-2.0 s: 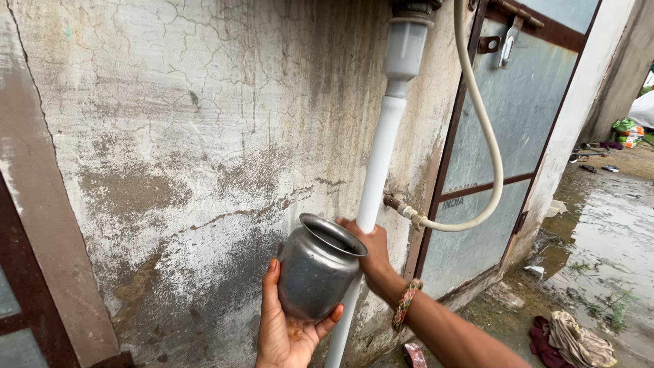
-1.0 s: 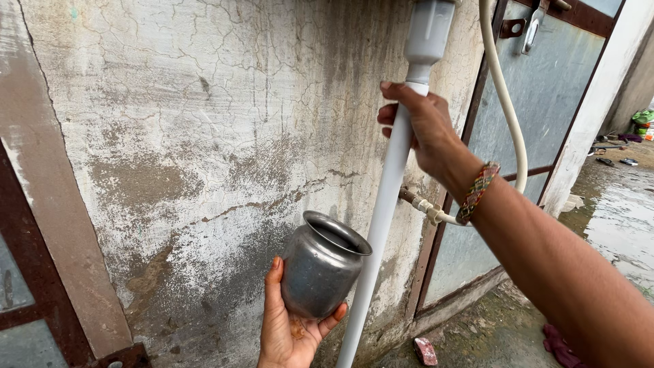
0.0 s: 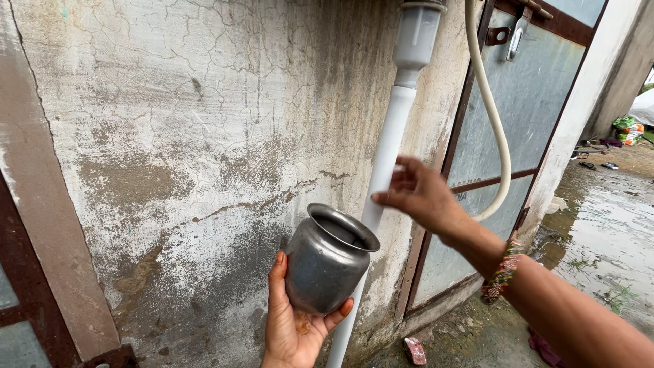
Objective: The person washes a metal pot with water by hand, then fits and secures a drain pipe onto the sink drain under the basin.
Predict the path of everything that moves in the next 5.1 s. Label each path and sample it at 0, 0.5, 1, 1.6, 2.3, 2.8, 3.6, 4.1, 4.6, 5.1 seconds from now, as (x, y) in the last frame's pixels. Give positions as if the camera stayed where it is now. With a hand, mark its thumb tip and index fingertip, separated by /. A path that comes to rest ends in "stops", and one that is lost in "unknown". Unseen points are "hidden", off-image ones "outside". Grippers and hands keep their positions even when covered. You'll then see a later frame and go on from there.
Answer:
small steel pot: (328, 260) (338, 262) (359, 280) (347, 268) (339, 263) (338, 263) (329, 267) (352, 277) (354, 276) (340, 267)
left hand: (279, 256)/(319, 260) (291, 260)/(327, 260) (317, 267)/(349, 264) (299, 255)/(340, 263) (289, 253)/(330, 260) (287, 254)/(329, 260) (281, 259)/(322, 266) (313, 263)/(337, 267) (312, 264)/(343, 269) (290, 257)/(328, 262)
right hand: (379, 197)/(393, 164) (402, 173)/(416, 178) (341, 281)/(347, 292) (420, 4)/(408, 7) (388, 37)/(409, 42) (366, 112)/(382, 100) (356, 259)/(352, 255) (356, 267)/(355, 273) (354, 265)/(368, 276) (419, 83)/(417, 73)

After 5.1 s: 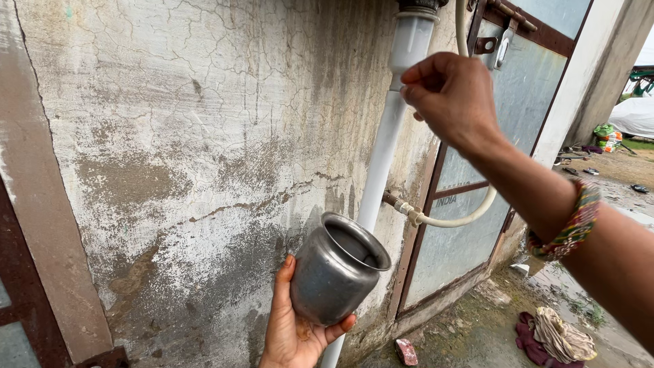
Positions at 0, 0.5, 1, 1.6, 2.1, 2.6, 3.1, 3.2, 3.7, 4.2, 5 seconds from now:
small steel pot: (337, 270) (321, 268) (312, 271) (314, 276) (338, 284) (343, 283) (320, 275) (318, 273) (298, 269) (295, 270) (328, 299)
white plastic drain pipe: (374, 189) (374, 192) (374, 195) (372, 192) (372, 192) (372, 192) (372, 192) (372, 192) (369, 196) (374, 194) (324, 353)
left hand: (288, 259)/(325, 265) (271, 260)/(311, 263) (262, 264)/(305, 267) (269, 266)/(302, 272) (298, 269)/(320, 277) (301, 275)/(335, 279) (274, 267)/(308, 269) (271, 268)/(309, 266) (246, 265)/(284, 266) (243, 267)/(284, 268) (277, 292)/(318, 291)
right hand: (414, 91)/(412, 81) (364, 124)/(372, 130) (347, 236)/(345, 244) (353, 287)/(375, 242) (340, 274)/(335, 277) (332, 277)/(347, 291) (411, 81)/(404, 73) (406, 86)/(406, 76) (356, 137)/(364, 147) (347, 241)/(342, 251) (361, 305)/(373, 265)

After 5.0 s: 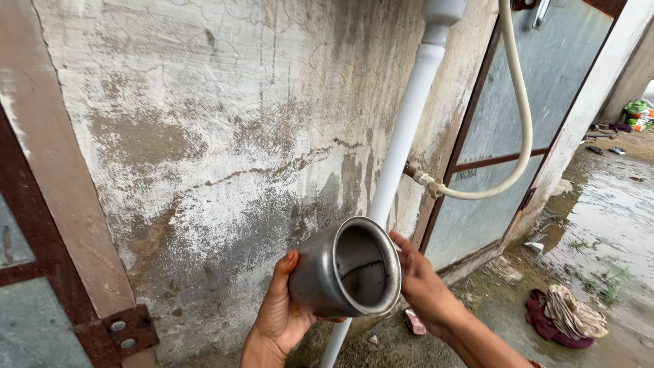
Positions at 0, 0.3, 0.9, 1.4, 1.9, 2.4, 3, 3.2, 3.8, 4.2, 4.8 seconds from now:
small steel pot: (344, 268) (362, 275) (450, 323) (492, 352) (491, 363) outside outside outside outside outside outside
left hand: (293, 258)/(333, 260) (320, 255)/(360, 272) (405, 304)/(408, 305) (444, 329)/(455, 342) (450, 343)/(460, 356) outside outside outside outside outside outside
right hand: (378, 275)/(391, 237) (398, 324)/(388, 259) (481, 350)/(486, 339) outside outside outside outside outside outside outside outside

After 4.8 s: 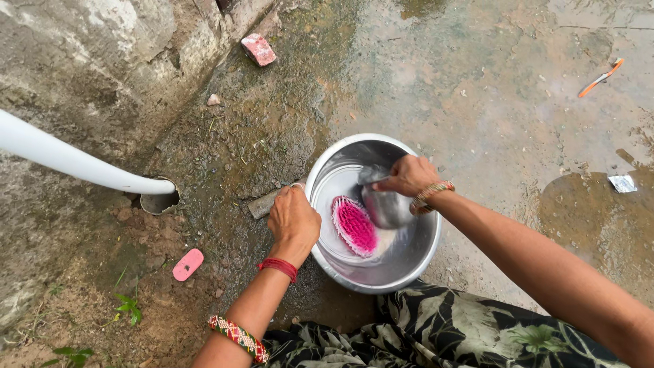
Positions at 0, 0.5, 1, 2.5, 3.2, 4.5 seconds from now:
small steel pot: (386, 197) (373, 178) (349, 174) outside hidden hidden
wide steel basin: (372, 213) (368, 220) (358, 231) (358, 231) (358, 231) hidden
left hand: (305, 210)/(304, 196) (299, 220)/(297, 208) (336, 244)/(297, 166) outside unknown
right hand: (378, 190)/(398, 188) (378, 195)/(392, 182) (366, 203)/(375, 187) outside outside unknown

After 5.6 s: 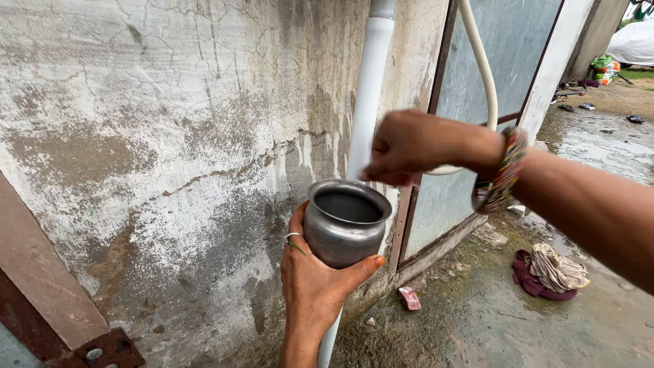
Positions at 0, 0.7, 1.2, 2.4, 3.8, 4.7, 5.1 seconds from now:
small steel pot: (345, 223) (354, 226) (335, 218) (315, 222) (305, 231) (341, 240) (331, 236)
white plastic drain pipe: (364, 133) (364, 133) (364, 133) (364, 144) (361, 147) (342, 162) (342, 162)
left hand: (380, 259)/(307, 204) (389, 263)/(309, 200) (370, 256)/(296, 202) (354, 254)/(280, 206) (336, 261)/(270, 215) (363, 291)/(301, 213) (361, 286)/(295, 212)
right hand: (364, 177)/(388, 182) (343, 221)/(360, 226) (378, 1)/(392, 12) (333, 242)/(327, 244) (324, 302)/(327, 291) (324, 237)/(332, 249) (322, 217)/(340, 226)

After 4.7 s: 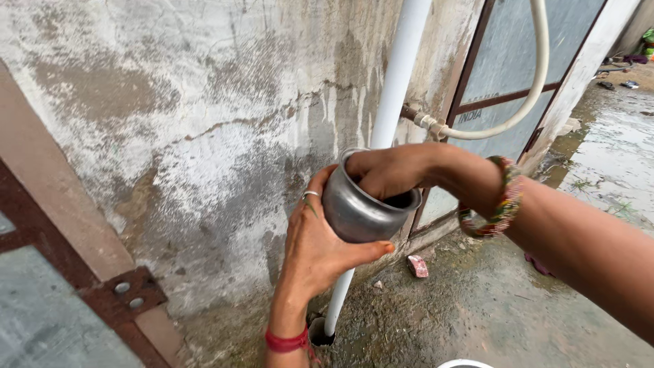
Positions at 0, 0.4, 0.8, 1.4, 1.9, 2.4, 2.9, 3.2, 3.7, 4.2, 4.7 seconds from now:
small steel pot: (368, 199) (357, 195) (342, 190) (354, 190) (358, 188) (346, 188) (351, 189) (370, 195) (345, 190) (317, 181) (323, 183)
white plastic drain pipe: (388, 112) (388, 112) (388, 112) (388, 112) (388, 112) (388, 112) (388, 112) (388, 112) (388, 112) (388, 112) (383, 131)
left hand: (387, 251)/(326, 168) (386, 246)/(319, 167) (368, 232)/(308, 169) (380, 240)/(317, 160) (388, 241)/(326, 165) (373, 229)/(313, 166) (378, 234)/(312, 163) (394, 243)/(335, 163) (371, 236)/(310, 168) (349, 225)/(294, 160) (352, 228)/(292, 163)
right hand: (348, 196)/(355, 208) (348, 174)/(366, 186) (370, 87)/(379, 93) (341, 201)/(343, 209) (338, 183)/(360, 192) (366, 115)/(370, 115) (351, 187)/(347, 196) (349, 203)/(357, 211) (375, 125)/(391, 145) (402, 51)/(417, 30) (360, 152)/(371, 139)

